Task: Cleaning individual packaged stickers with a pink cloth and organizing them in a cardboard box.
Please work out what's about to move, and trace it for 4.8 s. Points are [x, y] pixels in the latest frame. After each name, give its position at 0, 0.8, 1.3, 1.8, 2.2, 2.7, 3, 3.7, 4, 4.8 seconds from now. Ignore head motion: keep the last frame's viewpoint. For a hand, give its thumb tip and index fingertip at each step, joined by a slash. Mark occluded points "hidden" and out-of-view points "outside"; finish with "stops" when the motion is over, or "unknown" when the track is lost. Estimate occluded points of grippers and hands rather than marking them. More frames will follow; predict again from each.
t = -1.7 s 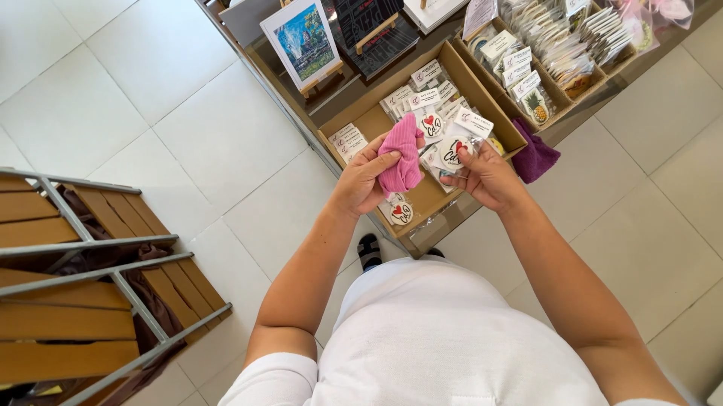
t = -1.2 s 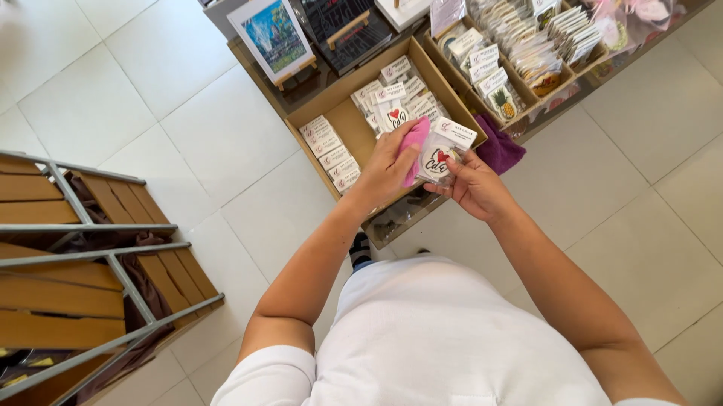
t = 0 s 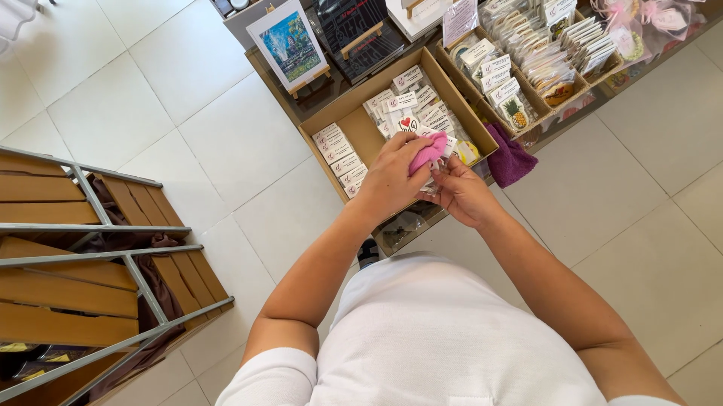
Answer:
pink cloth: [428, 152] [442, 178] [436, 178] [403, 165] [437, 175] [441, 159] [453, 157] [446, 173] [477, 193] [402, 149]
packaged sticker with red heart: [439, 161] [435, 152] [439, 149] [442, 162] [447, 172] [445, 181] [452, 181] [474, 170] [477, 170] [439, 172]
left hand: [426, 167]/[428, 142] [433, 193]/[442, 173] [431, 191]/[439, 172] [406, 174]/[407, 157] [434, 192]/[438, 164] [436, 180]/[439, 151] [447, 176]/[452, 152] [445, 192]/[446, 170] [471, 211]/[477, 186] [406, 160]/[401, 137]
right hand: [435, 170]/[429, 149] [470, 147]/[439, 143] [465, 148]/[447, 146] [462, 154]/[452, 146] [482, 135]/[435, 142] [469, 145]/[427, 146] [471, 144]/[435, 146] [491, 137]/[451, 132] [488, 140]/[454, 136] [447, 157]/[437, 152]

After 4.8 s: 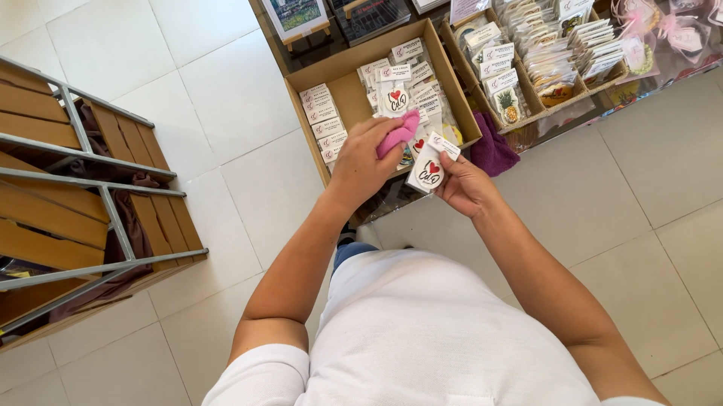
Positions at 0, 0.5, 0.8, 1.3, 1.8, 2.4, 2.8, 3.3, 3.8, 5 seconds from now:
pink cloth: [399, 134] [400, 152] [340, 110] [313, 100] [321, 106] [321, 110] [339, 134] [356, 141] [377, 127] [404, 138]
packaged sticker with red heart: [432, 165] [408, 142] [386, 104] [363, 94] [354, 86] stops
packaged sticker with red heart: [394, 91] [394, 91] [394, 91] [394, 91] [394, 91] [394, 91] [425, 88] [422, 82] [403, 140] [399, 150]
left hand: [401, 146]/[400, 122] [395, 165]/[402, 142] [341, 122]/[343, 98] [315, 109]/[318, 88] [323, 115]/[326, 96] [323, 119]/[327, 99] [337, 123]/[348, 111] [356, 125]/[372, 119] [375, 133]/[377, 105] [396, 158]/[406, 126]
right hand: [444, 152]/[435, 145] [426, 138]/[421, 129] [408, 107]/[409, 91] [391, 99]/[393, 78] [385, 126]/[382, 116] [439, 97]/[448, 81] [455, 97]/[463, 96] [458, 92]/[457, 93] [441, 137]/[419, 134] [437, 143]/[408, 140]

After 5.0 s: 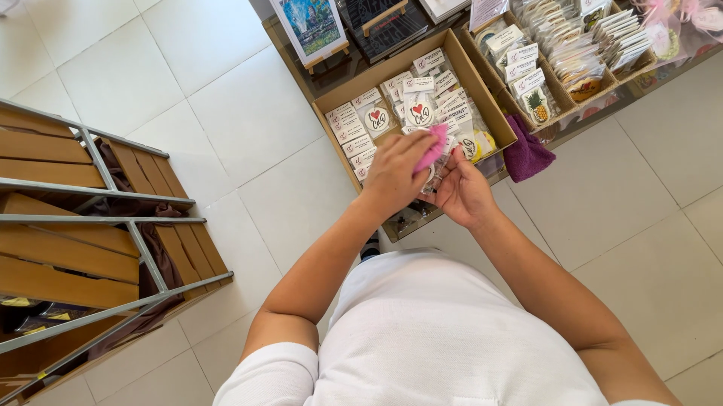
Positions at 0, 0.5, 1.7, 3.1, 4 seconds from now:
pink cloth: [432, 148] [419, 159] [415, 145] [379, 113] [361, 117]
packaged sticker with red heart: [436, 164] [430, 160] [432, 130] [418, 113] [391, 93]
packaged sticker with red heart: [419, 104] [419, 104] [419, 104] [419, 104] [427, 82]
left hand: [424, 168]/[432, 137] [412, 177]/[420, 149] [407, 161]/[416, 135] [378, 112]/[386, 101] [359, 114]/[365, 105]
right hand: [462, 148]/[431, 148] [469, 142]/[431, 144] [462, 129]/[438, 125] [438, 105]/[434, 105] [441, 74]/[442, 58]

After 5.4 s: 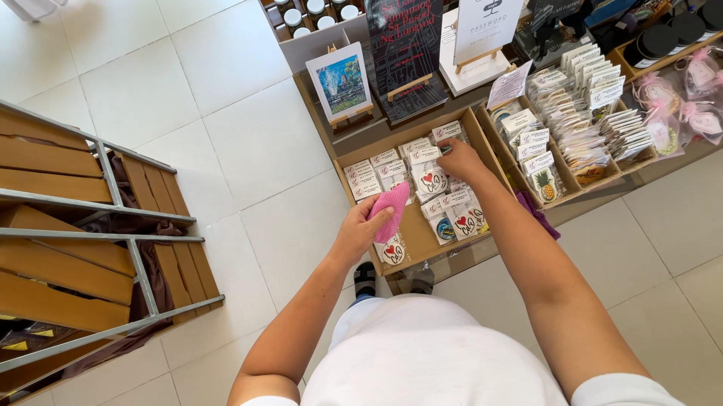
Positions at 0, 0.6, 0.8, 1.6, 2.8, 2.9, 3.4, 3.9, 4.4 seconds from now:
pink cloth: [389, 211] [390, 211] [394, 213] [406, 201] [419, 207] [416, 212] [423, 216] [393, 200] [404, 195]
packaged sticker with red heart: [428, 173] [424, 175] [427, 166] [417, 201] [419, 194] [420, 195] [421, 191] [426, 197] [424, 205]
left hand: [391, 208]/[396, 201] [392, 208]/[397, 202] [394, 209]/[401, 201] [396, 213]/[402, 194] [405, 223]/[418, 207] [401, 226]/[415, 209] [403, 233]/[421, 222] [393, 207]/[396, 187] [402, 209]/[404, 182]
right hand: [438, 161]/[440, 144] [432, 165]/[442, 158] [438, 162]/[442, 157] [431, 190]/[424, 188] [434, 193]/[423, 190] [435, 191]/[424, 188] [441, 188]/[430, 185] [441, 187]/[427, 185] [434, 191]/[412, 187]

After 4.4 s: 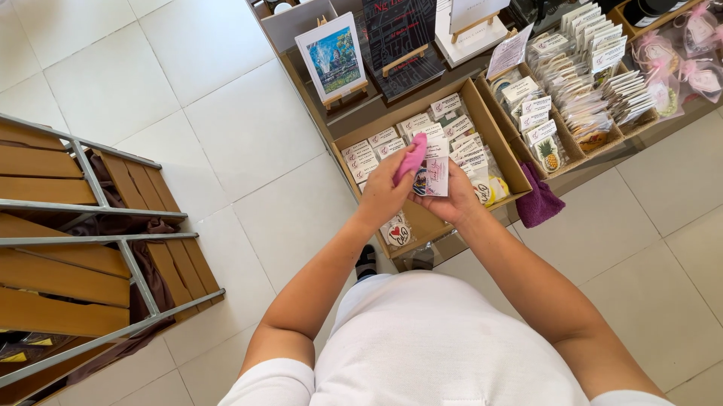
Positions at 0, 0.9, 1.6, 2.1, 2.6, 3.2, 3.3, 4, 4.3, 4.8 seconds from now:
pink cloth: [411, 159] [391, 171] [382, 158] [353, 163] [345, 165] [360, 163] [361, 163] [368, 162] [375, 164] [377, 162]
packaged sticker with red heart: [432, 169] [420, 157] [429, 152] [402, 168] [396, 171] [399, 174] [400, 173] [401, 162] stops
left hand: [410, 173]/[411, 146] [396, 171]/[390, 150] [385, 159]/[382, 145] [356, 165]/[351, 149] [348, 168]/[343, 151] [363, 166]/[359, 148] [363, 166]/[360, 149] [371, 164]/[367, 146] [379, 166]/[374, 147] [381, 164]/[374, 147]
right hand: [439, 156]/[417, 154] [432, 153]/[427, 144] [437, 157]/[441, 139] [409, 168]/[411, 147] [411, 183]/[407, 164] [403, 196]/[399, 179] [402, 196]/[397, 180] [435, 164]/[435, 150] [441, 147]/[448, 134] [434, 148]/[447, 144]

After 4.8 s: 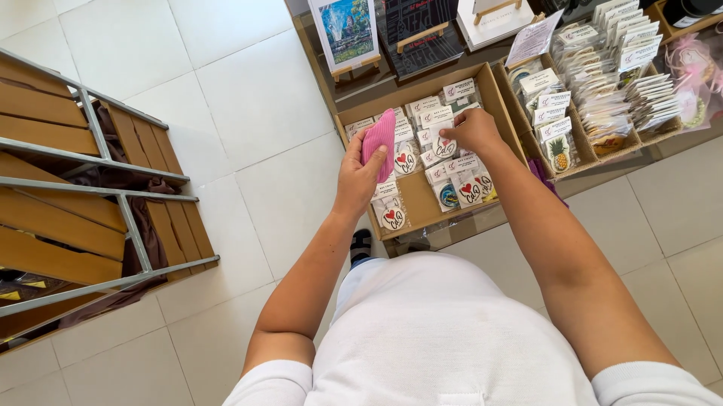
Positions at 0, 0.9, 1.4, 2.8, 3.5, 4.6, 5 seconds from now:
pink cloth: [380, 143] [439, 152] [441, 170] [598, 254] [614, 228] [455, 160] [392, 108]
packaged sticker with red heart: [441, 134] [447, 128] [466, 161] [617, 239] [609, 245] [503, 127] [490, 143]
left hand: [383, 146]/[378, 127] [422, 176]/[439, 153] [419, 186]/[438, 172] [571, 262]/[600, 244] [578, 244]/[618, 229] [452, 167]/[458, 148] [385, 110]/[390, 93]
right hand: [442, 135]/[456, 133] [455, 135]/[447, 134] [476, 168]/[467, 162] [603, 230]/[583, 216] [594, 225]/[568, 209] [510, 125]/[507, 119] [491, 136]/[495, 133]

